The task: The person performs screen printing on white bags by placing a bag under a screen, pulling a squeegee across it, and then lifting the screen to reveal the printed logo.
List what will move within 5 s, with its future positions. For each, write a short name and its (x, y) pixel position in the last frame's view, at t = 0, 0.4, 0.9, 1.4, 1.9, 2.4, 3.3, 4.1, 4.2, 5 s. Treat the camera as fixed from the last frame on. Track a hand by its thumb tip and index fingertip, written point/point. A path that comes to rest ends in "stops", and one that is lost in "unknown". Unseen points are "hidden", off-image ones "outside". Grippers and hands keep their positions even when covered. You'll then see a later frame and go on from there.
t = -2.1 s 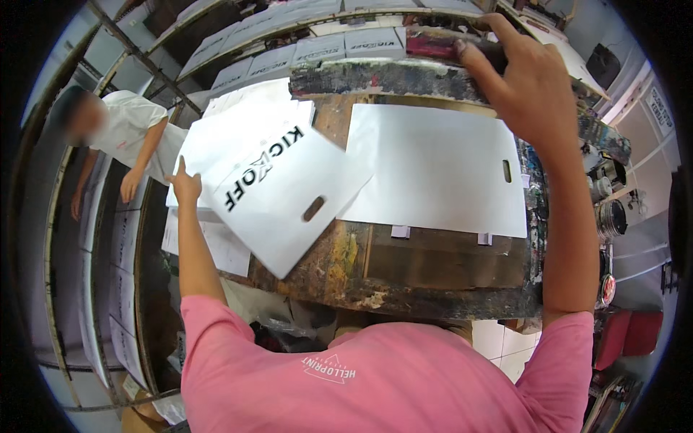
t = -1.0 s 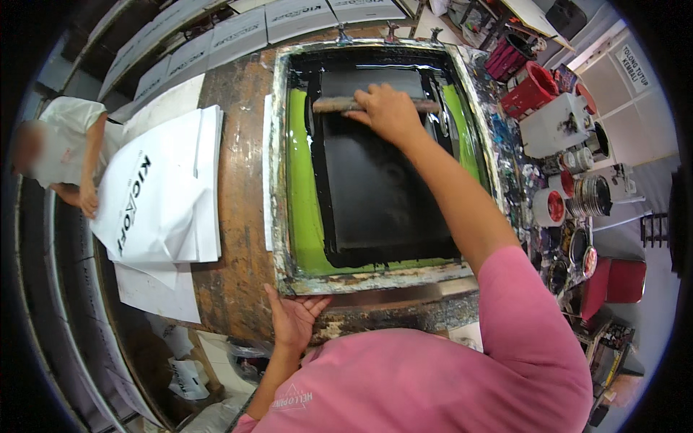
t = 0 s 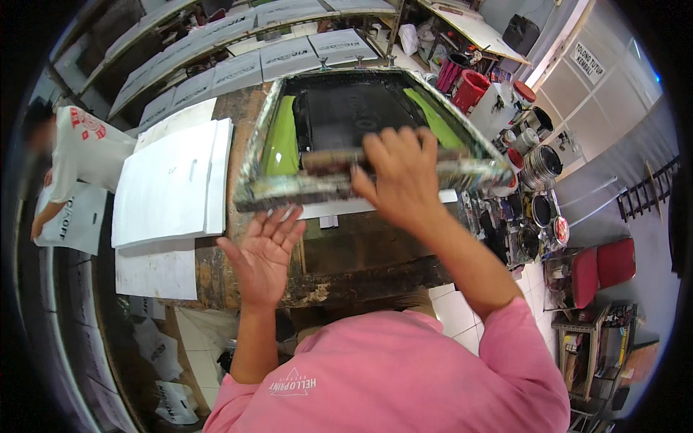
screen printing frame with green mesh: (363, 128) (355, 83) (346, 36) (348, 56) (345, 101) (357, 154) (358, 146) (348, 78) (340, 71) (334, 37)
wooden squeegee: (379, 160) (364, 51) (354, 8) (362, 26) (366, 112) (369, 216) (372, 188) (381, 54) (378, 45) (367, 9)
white plastic bag: (352, 206) (359, 165) (361, 125) (234, 184) (164, 171) (164, 171) (164, 171) hidden hidden hidden
white plastic bag: hidden hidden (365, 132) (365, 132) (365, 132) (365, 132) (365, 132) (365, 132) (354, 130) (286, 140)
left hand: (219, 236)/(272, 206) (333, 233)/(293, 204) (291, 160)/(280, 138) (148, 210)/(139, 197) (228, 218)/(252, 169) (261, 253)/(298, 252) (265, 256)/(296, 246) (331, 233)/(294, 207) (333, 232)/(293, 209) (193, 199)/(180, 178)
right hand: (355, 170)/(372, 155) (348, 56)/(376, 52) outside/(377, 21) (348, 26)/(371, 26) (346, 121)/(365, 64) (355, 233)/(354, 211) (349, 198)/(362, 189) (347, 54)/(375, 54) (347, 45)/(377, 46) (347, 7)/(372, 4)

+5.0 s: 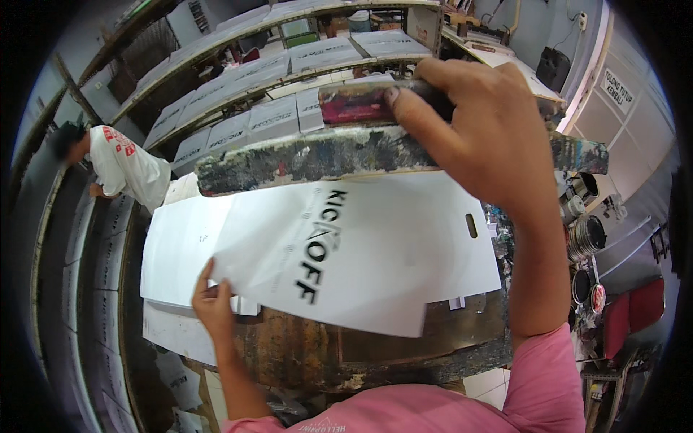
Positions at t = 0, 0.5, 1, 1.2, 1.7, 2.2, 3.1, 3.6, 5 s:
screen printing frame with green mesh: (384, 146) (408, 207) (400, 239) (391, 235) (397, 237) (399, 240) (386, 153) (413, 151) (402, 238)
wooden squeegee: (428, 102) (447, 173) (395, 181) (381, 162) (405, 267) (419, 312) (419, 94) (443, 107) (411, 310)
white plastic bag: (325, 251) (228, 271) (225, 252) (225, 252) (225, 252) (225, 252) hidden hidden hidden
white plastic bag: (455, 238) (455, 238) (455, 238) (455, 238) (455, 238) (455, 238) (455, 238) (380, 248) (148, 382)
left hand: (224, 282)/(210, 259) (226, 263)/(217, 243) (295, 339)/(329, 337) (291, 343)/(325, 340) (291, 339)/(326, 333) (286, 337)/(321, 326) (361, 306)/(332, 280) (249, 282)/(239, 260) (294, 342)/(326, 334)
right hand: (403, 104)/(431, 88) (404, 179)/(439, 124) (385, 190)/(380, 178) (364, 171)/(368, 161) (387, 281)/(390, 261) (397, 325)/(408, 308) (373, 102)/(417, 111) (405, 103)/(440, 136) (395, 327)/(396, 306)

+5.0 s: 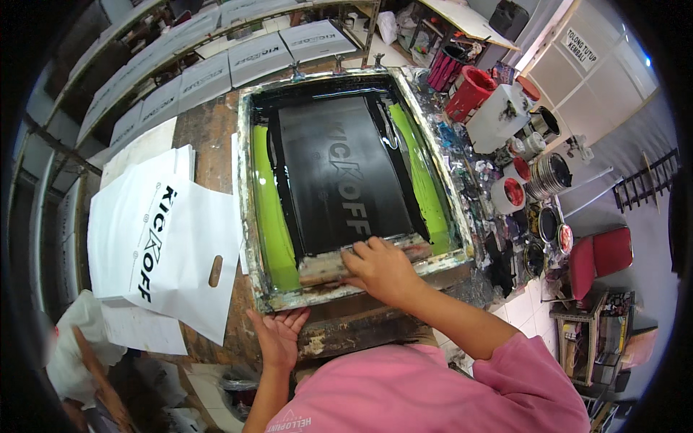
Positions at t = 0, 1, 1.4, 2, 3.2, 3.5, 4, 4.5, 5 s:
screen printing frame with green mesh: (346, 179) (354, 183) (341, 152) (305, 14) (332, 181) (341, 182) (342, 188) (347, 183) (341, 170)
wooden squeegee: (365, 259) (384, 258) (370, 99) outside (369, 235) (333, 120) (331, 139) (367, 251) (376, 210)
white plastic bag: (484, 158) (484, 158) (484, 158) (339, 158) (165, 257) stops
left hand: (243, 310)/(278, 295) (221, 328)/(262, 302) (303, 269)/(261, 240) (262, 215)/(250, 198) (218, 312)/(265, 275) (251, 303)/(287, 291) (248, 308)/(277, 295) (248, 299)/(285, 284) (206, 330)/(246, 269)
right hand: (349, 280)/(347, 255) (351, 274)/(365, 247) (299, 117)/(357, 93) outside (370, 239)/(359, 211) (328, 127)/(317, 115) (308, 151)/(320, 136) (343, 267)/(355, 247) (337, 227)/(365, 198)

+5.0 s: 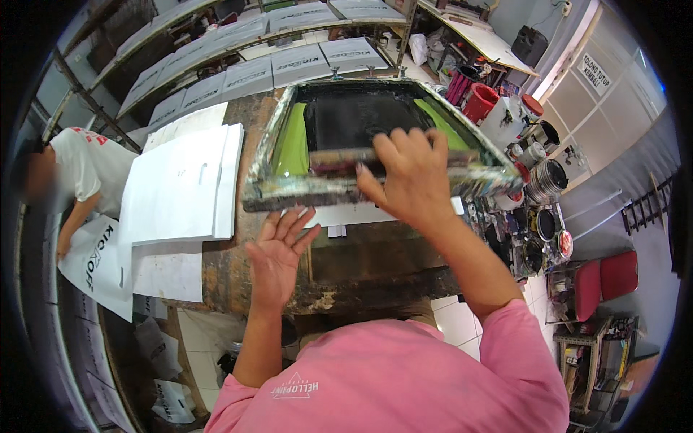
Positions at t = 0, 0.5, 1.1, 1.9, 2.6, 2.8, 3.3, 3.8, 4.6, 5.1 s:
screen printing frame with green mesh: (368, 132) (354, 76) (358, 61) (369, 151) (365, 168) (364, 167) (371, 151) (363, 101) (345, 48) (350, 71)
wooden squeegee: (390, 161) (373, 45) (380, 33) (389, 215) (356, 133) (355, 119) (388, 217) (388, 88) (360, 21) hidden
white plastic bag: (357, 214) (366, 177) (306, 184) (200, 182) (200, 182) (200, 182) (200, 182) (200, 182) hidden hidden
white plastic bag: hidden hidden (420, 127) (420, 127) (420, 127) (420, 127) (420, 127) (420, 127) (349, 120) (208, 189)
left hand: (244, 241)/(285, 206) (339, 238)/(300, 213) (206, 210)/(193, 191) (261, 244)/(306, 236) (275, 266)/(301, 267) (274, 263)/(301, 261) (260, 260)/(297, 250) (332, 236)/(300, 210) (262, 176)/(254, 164) (128, 228)/(119, 215)
right hand: (362, 171)/(383, 153) (359, 45)/(384, 39) (362, 30)/(388, 27) (375, 228)/(380, 207) (341, 141)/(348, 130) (336, 127)/(348, 120) (366, 231)/(375, 210) (359, 88)/(383, 82) (348, 8)/(383, 28) (354, 30)/(387, 54)

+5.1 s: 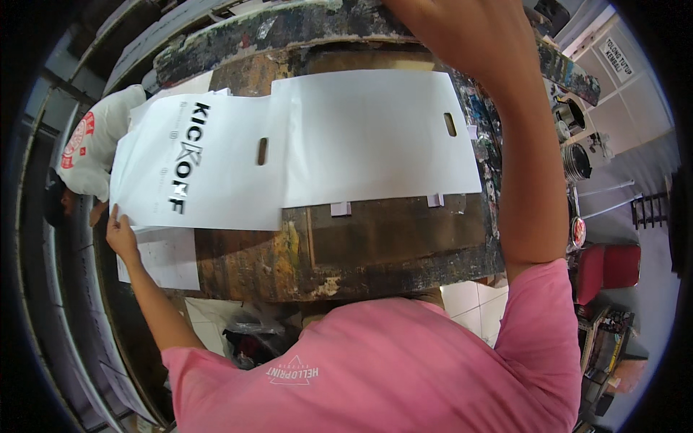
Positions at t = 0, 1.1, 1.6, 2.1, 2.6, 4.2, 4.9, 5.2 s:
screen printing frame with green mesh: (363, 27) (387, 102) (377, 134) (373, 141) (381, 131) (370, 38) (366, 64) (355, 99)
wooden squeegee: hidden (405, 104) (376, 81) (374, 102) (391, 198) (399, 0) (397, 28) (403, 129)
white plastic bag: (200, 162) (101, 159) (101, 159) (101, 159) (101, 159) hidden hidden hidden
white plastic bag: (374, 139) (374, 139) hidden hidden hidden (348, 132) (198, 168) (148, 100)
left hand: (120, 215)/(110, 203) (170, 218)/(238, 150) (260, 237)/(299, 233) (263, 239)/(297, 237) (269, 229)/(302, 224) (235, 172)/(227, 156) (138, 187)/(121, 185) (228, 229)/(273, 169)
right hand: outside/(418, 6) (375, 115)/(397, 51) (369, 89)/(360, 73) (354, 112)/(362, 99) (370, 209)/(385, 193) outside/(403, 1) (380, 32)/(413, 27) (372, 140)/(387, 89)

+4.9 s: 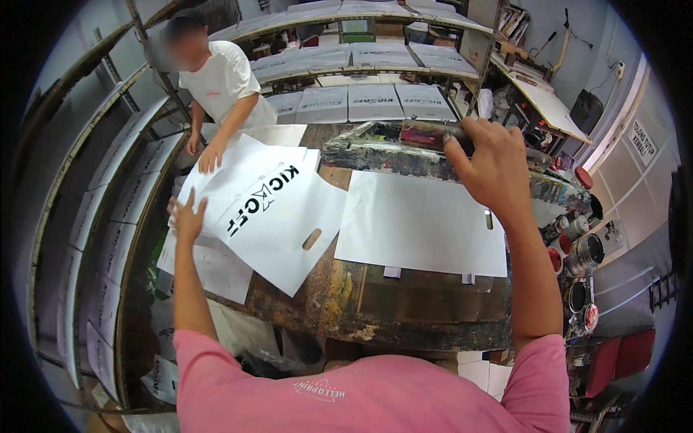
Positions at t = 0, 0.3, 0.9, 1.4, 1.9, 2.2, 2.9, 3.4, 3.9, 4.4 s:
screen printing frame with green mesh: (439, 160) (427, 182) (425, 214) (423, 217) (433, 211) (454, 182) (457, 147) (456, 145) (446, 150) (434, 188)
wooden squeegee: (460, 139) (453, 208) (426, 260) (421, 168) (436, 272) (472, 203) (472, 124) (469, 119) (469, 131) (461, 215)
white plastic bag: (265, 208) (296, 134) (296, 134) (296, 134) (296, 134) (296, 134) hidden hidden hidden hidden
white plastic bag: (420, 225) (420, 225) (420, 225) (420, 225) (420, 225) (420, 225) (429, 223) (423, 200) (274, 220) (252, 230)
left hand: (207, 201)/(189, 192) (319, 250)/(353, 222) (321, 286)/(354, 295) (324, 287)/(346, 293) (326, 282)/(352, 282) (320, 259)/(364, 234) (391, 278)/(362, 249) (337, 213)/(332, 197) (188, 227)/(184, 215) (318, 245)/(367, 233)
right hand: (451, 141)/(469, 138) (431, 213)/(446, 179) (410, 273)/(416, 252) (404, 171)/(415, 166) (415, 280)/(425, 267) (444, 205)/(460, 186) (450, 120)/(471, 121) (447, 113)/(469, 113) (442, 125)/(462, 124) (444, 227)/(451, 195)

